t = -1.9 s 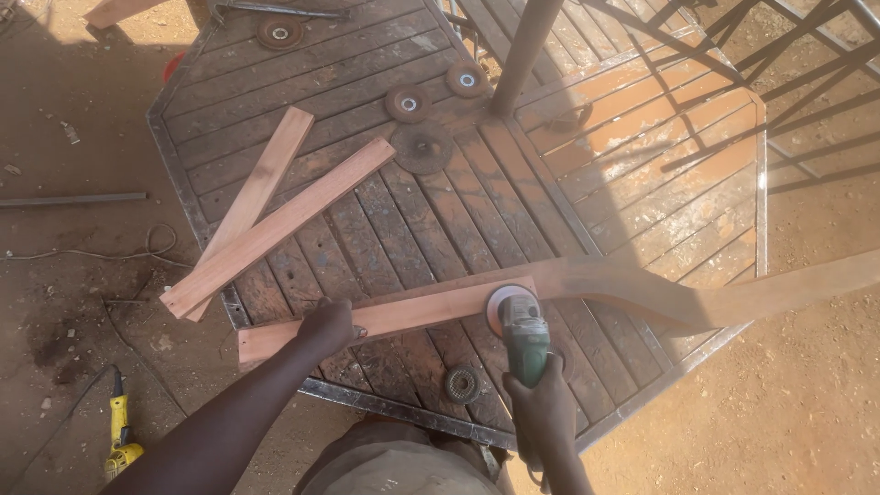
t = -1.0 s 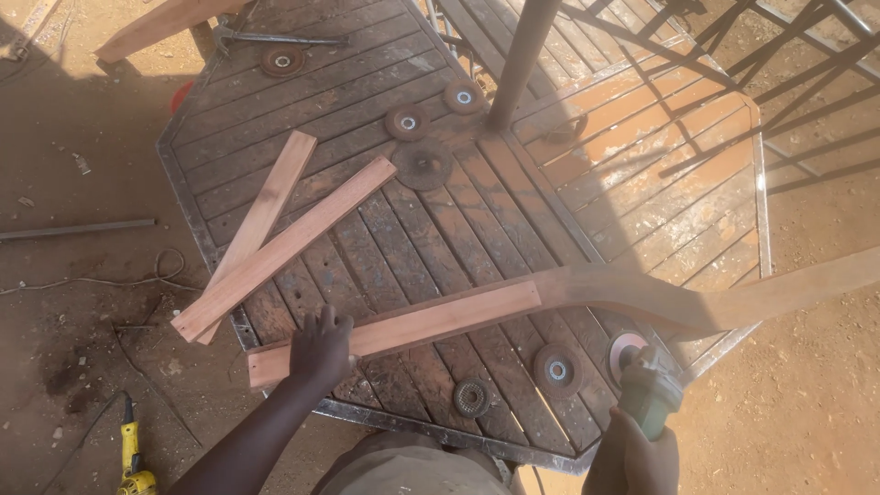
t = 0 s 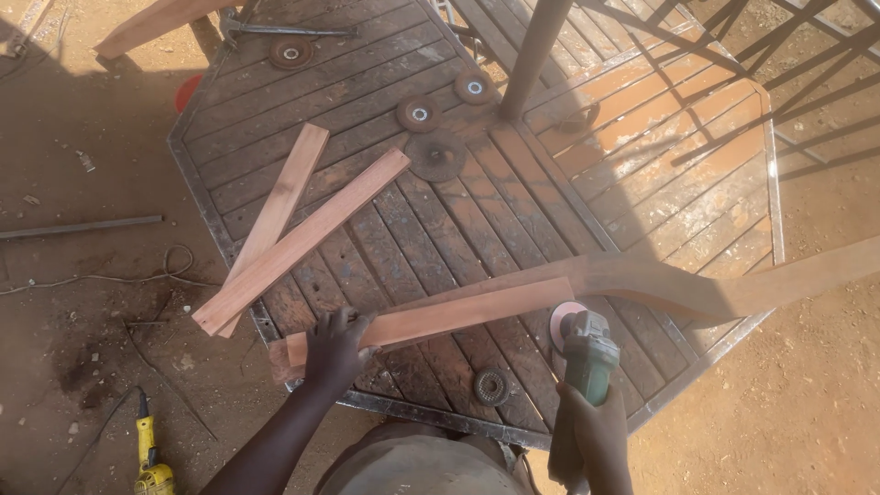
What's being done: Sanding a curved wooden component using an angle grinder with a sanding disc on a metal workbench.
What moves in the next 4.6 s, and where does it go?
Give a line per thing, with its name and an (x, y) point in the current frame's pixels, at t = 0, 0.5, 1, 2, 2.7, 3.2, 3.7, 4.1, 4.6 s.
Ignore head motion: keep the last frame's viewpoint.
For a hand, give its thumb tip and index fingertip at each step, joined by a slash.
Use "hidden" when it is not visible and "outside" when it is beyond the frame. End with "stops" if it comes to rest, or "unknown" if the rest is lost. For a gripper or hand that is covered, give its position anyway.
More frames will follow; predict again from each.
green angle grinder with sanding disc: (587, 374) (471, 357) (604, 320) (609, 317) (420, 350) (461, 352) (516, 344) (613, 366) (595, 397)
straight wooden slat: (430, 319) (424, 318) (430, 318) (425, 318) (418, 319) (421, 322) (423, 320) (427, 319) (411, 295)
left hand: (371, 349)/(370, 313) (366, 351)/(370, 314) (366, 350)/(371, 313) (347, 356)/(338, 303) (306, 365)/(313, 325) (311, 365)/(315, 325) (310, 366)/(314, 325) (342, 352)/(319, 328) (429, 306)/(416, 281)
right hand: (563, 387)/(578, 389) (466, 393)/(489, 368) (582, 333)/(611, 334) (586, 332)/(618, 335) (414, 381)/(440, 359) (440, 378)/(475, 367) (494, 370)/(524, 373) (589, 370)/(604, 371) (571, 402)/(576, 410)

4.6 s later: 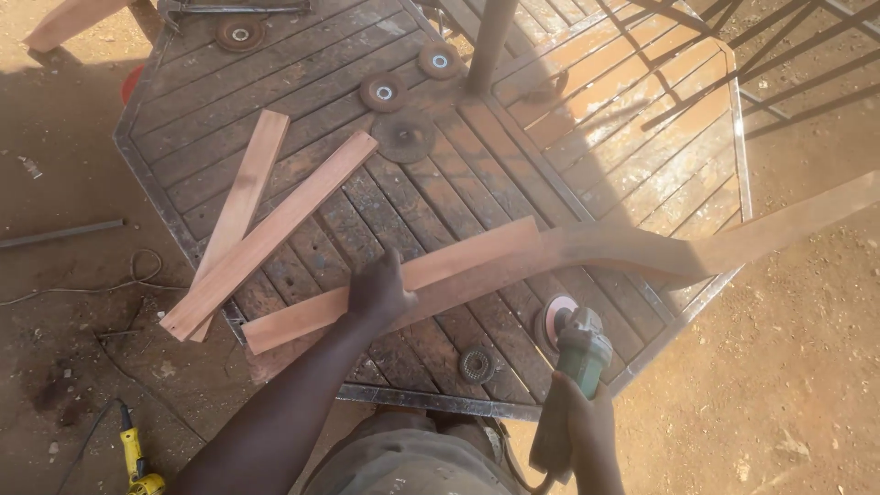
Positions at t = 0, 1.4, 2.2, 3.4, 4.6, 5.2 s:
green angle grinder with sanding disc: (580, 368) (487, 338) (535, 303) (426, 330) (588, 391) (590, 416)
straight wooden slat: (392, 282) (363, 328) (359, 327) (359, 328) (304, 273) (312, 237)
left hand: (411, 292)/(396, 267) (335, 343)/(296, 308) (338, 340)/(326, 310) (337, 340)/(323, 312) (306, 294)/(284, 269) (336, 366)/(304, 327)
right hand: (557, 375)/(562, 382) (469, 368)/(500, 348) (512, 325)/(542, 320) (426, 363)/(441, 326) (587, 379)/(577, 386) (592, 403)/(570, 407)

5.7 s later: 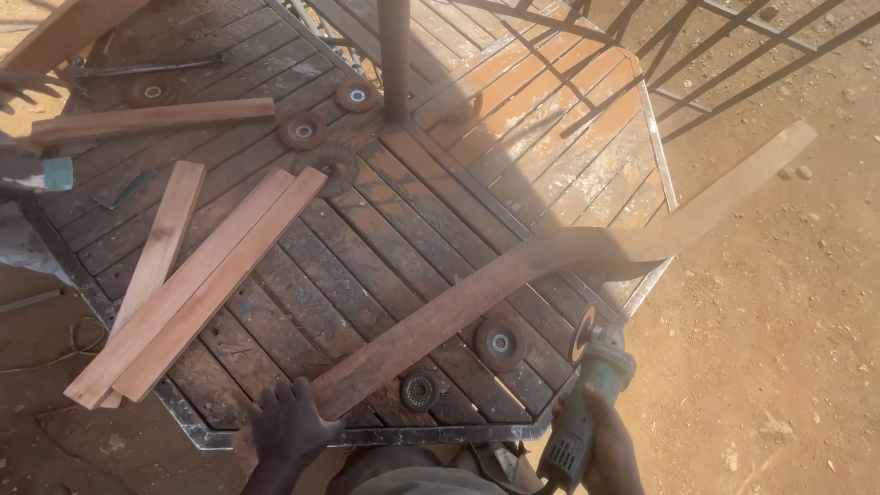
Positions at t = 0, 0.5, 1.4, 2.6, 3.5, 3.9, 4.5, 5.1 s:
green angle grinder with sanding disc: (594, 389) (639, 357) (443, 399) (525, 367) (467, 414) (544, 365) (465, 395) (583, 291)
long curved wooden piece: (543, 253) (589, 234) (577, 253) (577, 253) (577, 253) (577, 253) (574, 252) (583, 242)
left hand: (350, 420)/(300, 394) (444, 385)/(394, 359) (464, 417)/(470, 423) (461, 409)/(472, 399) (465, 434)/(486, 443) (340, 471)/(338, 460) (353, 425)/(341, 422) (356, 423)/(339, 420)
right hand: (588, 387)/(575, 396) (640, 357)/(616, 360) (439, 447)/(462, 412) (515, 399)/(539, 374) (473, 452)/(490, 424) (533, 396)/(554, 375) (470, 429)/(483, 393) (577, 317)/(599, 299)

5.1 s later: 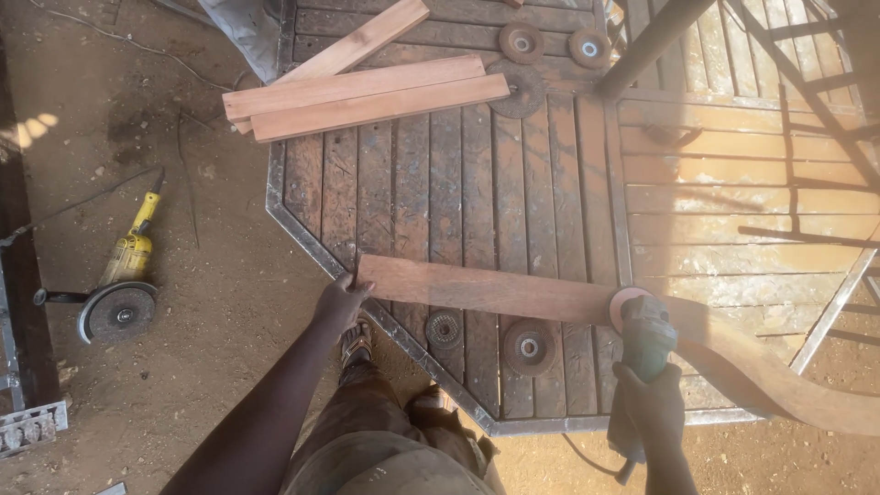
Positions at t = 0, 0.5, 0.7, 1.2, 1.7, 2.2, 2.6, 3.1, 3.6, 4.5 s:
green angle grinder with sanding disc: (643, 355) (515, 333) (475, 328) (646, 345) (504, 351) (645, 377) (540, 364) (638, 378) (481, 334) (483, 313)
long curved wooden piece: (682, 318) (674, 317) (674, 318) (682, 318) (677, 318) (683, 317) (678, 319) (679, 317) (676, 319) (663, 317)
left hand: (372, 286)/(360, 276) (371, 284)/(353, 277) (371, 283)/(360, 280) (373, 282)/(360, 277) (372, 282)/(355, 275) (370, 281)/(356, 276) (371, 283)/(359, 276) (371, 283)/(359, 277) (358, 278)/(355, 276) (304, 274)/(347, 284)
right hand: (618, 368)/(649, 375) (497, 362)/(526, 338) (471, 360)/(491, 334) (620, 361)/(655, 367) (488, 378)/(524, 352) (620, 390)/(649, 400) (517, 387)/(548, 378) (611, 392)/(644, 398) (469, 363)/(495, 356) (461, 332)/(491, 338)

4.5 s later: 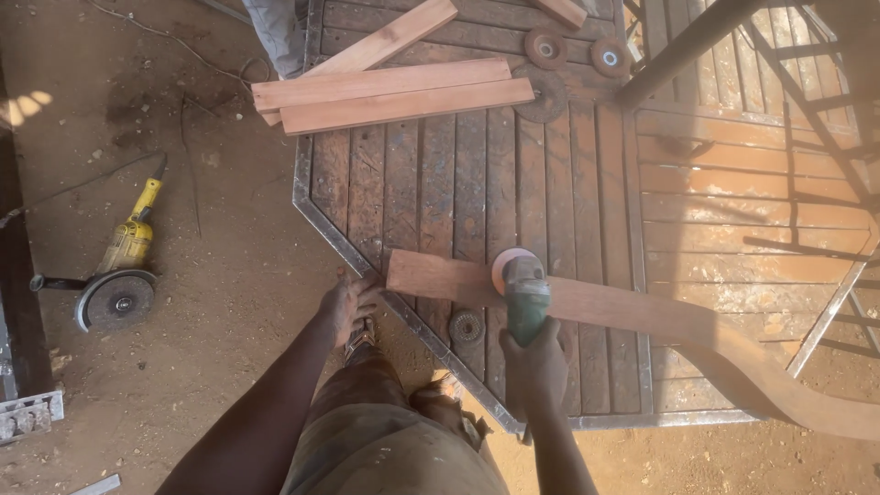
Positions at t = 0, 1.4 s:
green angle grinder with sanding disc: (527, 313) (429, 297)
left hand: (339, 268)/(376, 279) (325, 246)/(381, 277)
right hand: (506, 331)/(533, 338) (406, 320)/(441, 315)

